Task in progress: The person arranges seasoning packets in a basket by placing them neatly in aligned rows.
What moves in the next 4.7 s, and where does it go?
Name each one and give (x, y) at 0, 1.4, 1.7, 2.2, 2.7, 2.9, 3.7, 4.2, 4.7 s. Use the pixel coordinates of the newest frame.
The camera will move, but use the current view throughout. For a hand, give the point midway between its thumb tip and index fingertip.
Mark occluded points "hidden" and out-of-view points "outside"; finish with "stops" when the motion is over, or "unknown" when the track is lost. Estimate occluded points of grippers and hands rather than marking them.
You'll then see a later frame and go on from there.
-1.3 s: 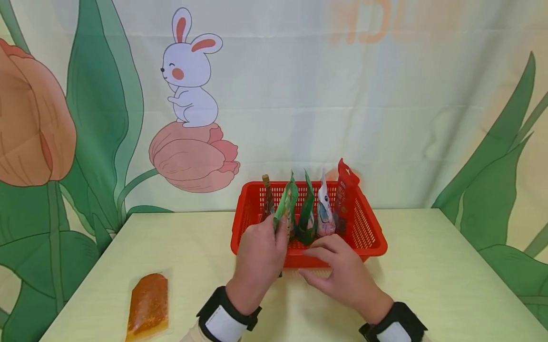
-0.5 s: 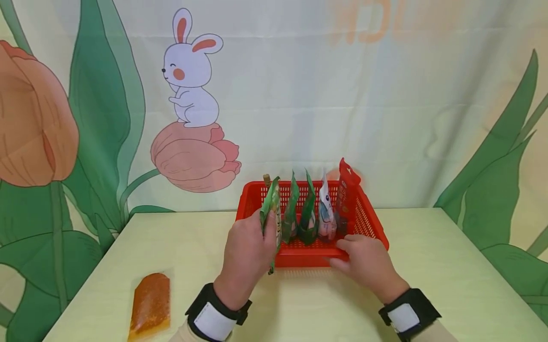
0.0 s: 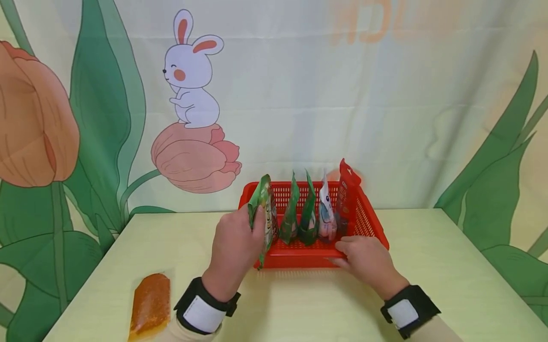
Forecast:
light green seasoning packet: (265, 215) (255, 208) stops
left hand: (258, 213) (249, 200) (249, 199) (250, 197) (251, 198) (252, 198) (253, 196) (251, 199) (252, 202)

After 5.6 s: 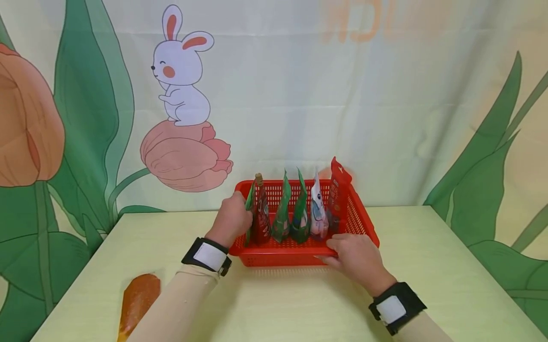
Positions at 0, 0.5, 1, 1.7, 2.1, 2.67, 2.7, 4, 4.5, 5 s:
clear pouch of orange seasoning: (138, 301) (138, 301) (138, 301) (138, 301) (138, 301) (138, 301) (138, 301) (145, 321) (141, 320) (142, 312)
left hand: (245, 207) (249, 207) (249, 211) (240, 213) (228, 224) (210, 257) (208, 259) (170, 288) (166, 289) (153, 294)

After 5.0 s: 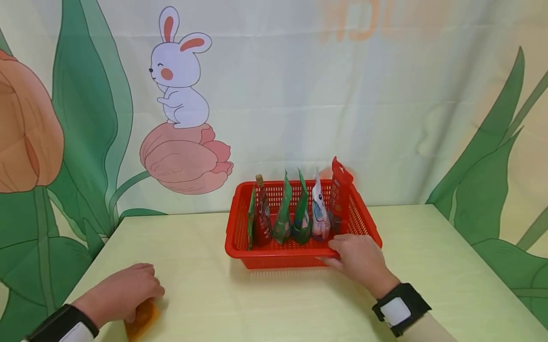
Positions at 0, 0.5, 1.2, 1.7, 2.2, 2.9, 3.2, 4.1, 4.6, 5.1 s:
clear pouch of orange seasoning: (143, 316) (151, 298) (201, 281) (242, 273) (267, 268) (293, 263) (290, 262) (288, 255) (290, 253) (296, 240)
left hand: (155, 298) (157, 287) (207, 267) (241, 253) (263, 248) (285, 243) (282, 242) (281, 236) (282, 233) (279, 221)
right hand: (314, 248) (314, 249) (314, 249) (314, 249) (314, 248) (313, 248) (309, 239) (282, 260) (281, 259) (283, 251)

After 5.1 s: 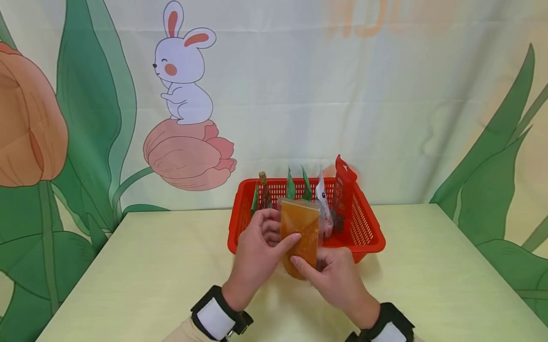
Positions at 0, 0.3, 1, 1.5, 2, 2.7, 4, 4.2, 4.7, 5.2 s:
clear pouch of orange seasoning: (300, 237) (301, 233) (301, 220) (297, 219) (293, 215) (286, 215) (255, 223) (250, 219) (241, 213) (242, 207)
left hand: (282, 219) (285, 221) (295, 221) (296, 224) (290, 230) (282, 231) (249, 209) (244, 206) (238, 196) (237, 189)
right hand: (286, 249) (287, 249) (290, 254) (286, 256) (279, 257) (276, 263) (308, 245) (313, 247) stops

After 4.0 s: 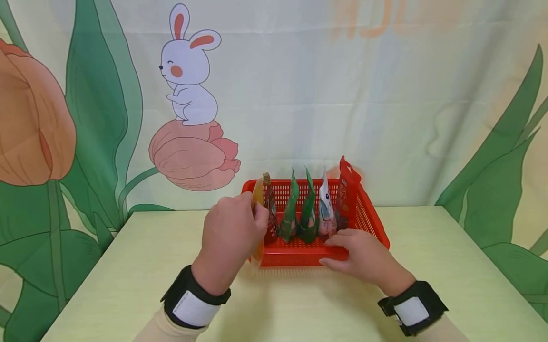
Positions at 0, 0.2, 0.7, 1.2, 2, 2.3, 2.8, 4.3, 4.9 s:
clear pouch of orange seasoning: (259, 223) (254, 219) (245, 213) (246, 208) (248, 206) (248, 206) (251, 202) (252, 195) (251, 196)
left hand: (253, 209) (248, 207) (242, 197) (241, 189) (244, 192) (245, 191) (246, 194) (250, 199) (248, 202)

